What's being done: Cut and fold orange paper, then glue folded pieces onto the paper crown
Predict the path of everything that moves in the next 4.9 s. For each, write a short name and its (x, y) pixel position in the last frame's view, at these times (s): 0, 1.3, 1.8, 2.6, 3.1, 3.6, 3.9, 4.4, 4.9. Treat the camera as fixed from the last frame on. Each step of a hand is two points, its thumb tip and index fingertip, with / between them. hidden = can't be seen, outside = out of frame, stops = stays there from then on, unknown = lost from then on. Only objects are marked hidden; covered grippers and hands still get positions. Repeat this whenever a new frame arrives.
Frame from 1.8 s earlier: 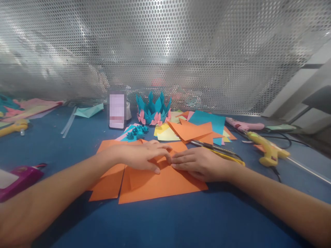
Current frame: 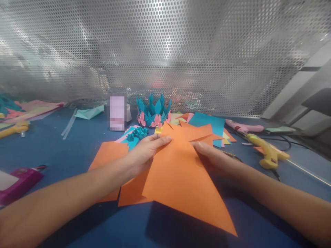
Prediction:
orange paper sheet with a pointed corner: (181, 176) (188, 196) (188, 196) (187, 199) (189, 202) (190, 202) (190, 202) (186, 199) (187, 197)
left hand: (174, 138)/(173, 138) (183, 158)/(177, 148) (182, 156)/(182, 148) (182, 159)/(171, 152) (184, 162)/(186, 161) (185, 162)/(190, 159) (184, 163)/(188, 159) (182, 158)/(184, 156) (179, 153)/(167, 143)
right hand: (192, 143)/(173, 150) (180, 151)/(175, 150) (180, 149)/(176, 151) (181, 146)/(182, 150) (184, 142)/(185, 152) (183, 143)/(179, 150) (179, 146)/(185, 153) (180, 145)/(183, 151) (179, 149)/(183, 155)

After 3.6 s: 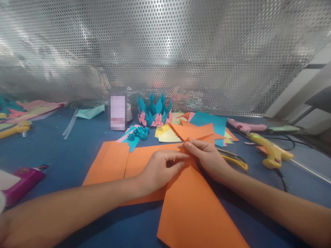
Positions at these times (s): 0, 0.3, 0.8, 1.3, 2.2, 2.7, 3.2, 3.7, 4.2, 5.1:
orange paper sheet with a pointed corner: (192, 203) (192, 203) (188, 200) (189, 199) (189, 204) (189, 206) (189, 207) (189, 208) (191, 202) (175, 169)
left hand: (187, 163)/(192, 160) (185, 163)/(190, 159) (184, 158)/(185, 157) (181, 154)/(168, 143) (184, 160)/(185, 158) (184, 165)/(190, 157) (184, 169)/(193, 157) (182, 168)/(193, 153) (182, 161)/(186, 141) (165, 141)/(164, 122)
right hand: (184, 143)/(180, 150) (181, 146)/(186, 153) (182, 145)/(184, 151) (181, 149)/(185, 155) (183, 146)/(185, 151) (185, 144)/(185, 147) (186, 142)/(184, 144) (185, 141)/(185, 147) (183, 144)/(186, 152) (181, 150)/(189, 157)

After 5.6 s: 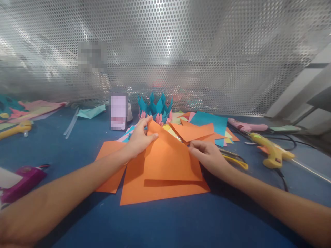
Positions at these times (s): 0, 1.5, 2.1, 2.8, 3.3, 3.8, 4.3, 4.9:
orange paper sheet with a pointed corner: (168, 157) (168, 175) (168, 175) (165, 177) (165, 176) (162, 171) (166, 169) (164, 159)
left hand: (158, 134)/(154, 117) (173, 157)/(179, 157) (167, 151)/(168, 155) (166, 151)/(167, 156) (171, 157)/(168, 157) (163, 151)/(166, 157) (165, 150)/(169, 156) (173, 153)/(168, 154)
right hand: (191, 150)/(198, 156) (188, 152)/(182, 153) (191, 150)/(185, 151) (189, 194)/(171, 174) (183, 175)/(182, 155) (185, 170)/(184, 162) (192, 164)/(183, 164) (182, 155)/(186, 160)

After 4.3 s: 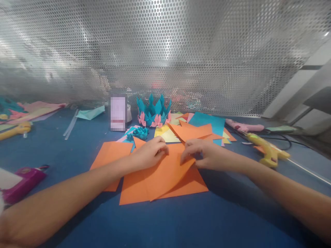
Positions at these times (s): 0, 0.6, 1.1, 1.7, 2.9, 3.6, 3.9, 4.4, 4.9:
orange paper sheet with a pointed corner: (164, 168) (162, 159) stops
left hand: (164, 150)/(167, 155) (171, 152)/(166, 154) (163, 155)/(154, 153) (162, 158)/(157, 155) (161, 159)/(164, 162) (163, 160)/(153, 153) (162, 159)/(157, 159) stops
right hand: (189, 163)/(181, 164) (180, 154)/(184, 160) (179, 155)/(179, 150) (179, 156)/(178, 144) (179, 156)/(181, 155) (179, 156)/(180, 157) (177, 160)/(176, 162) (172, 174)/(169, 170) (164, 178)/(160, 170)

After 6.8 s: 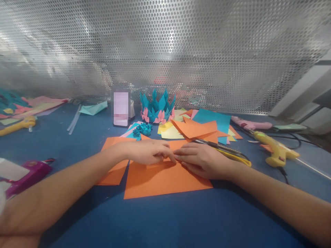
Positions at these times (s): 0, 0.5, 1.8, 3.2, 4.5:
left hand: (162, 158)/(174, 165) (162, 162)/(172, 158) (163, 166)/(173, 155) (156, 161)/(170, 156) (164, 171)/(174, 154)
right hand: (184, 162)/(173, 160) (182, 164)/(174, 162) (182, 166)/(182, 167) (158, 186)/(162, 185) (199, 151)/(215, 158)

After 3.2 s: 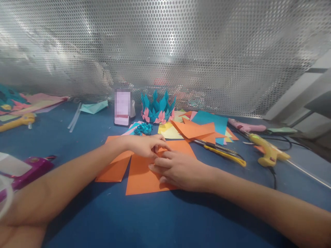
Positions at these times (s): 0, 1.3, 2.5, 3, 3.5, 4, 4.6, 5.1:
yellow and black utility knife: (223, 152) (225, 152) (218, 158) (219, 160) (219, 160) (217, 161) (216, 163) (211, 163)
left hand: (157, 159)/(170, 154) (166, 168)/(175, 152) stops
right hand: (159, 182)/(163, 181) (198, 150)/(213, 156) (207, 155)/(196, 153) (211, 156)/(196, 156) (213, 158)/(200, 159) (213, 159)/(198, 158) (212, 161)/(196, 161) (207, 162)/(193, 162)

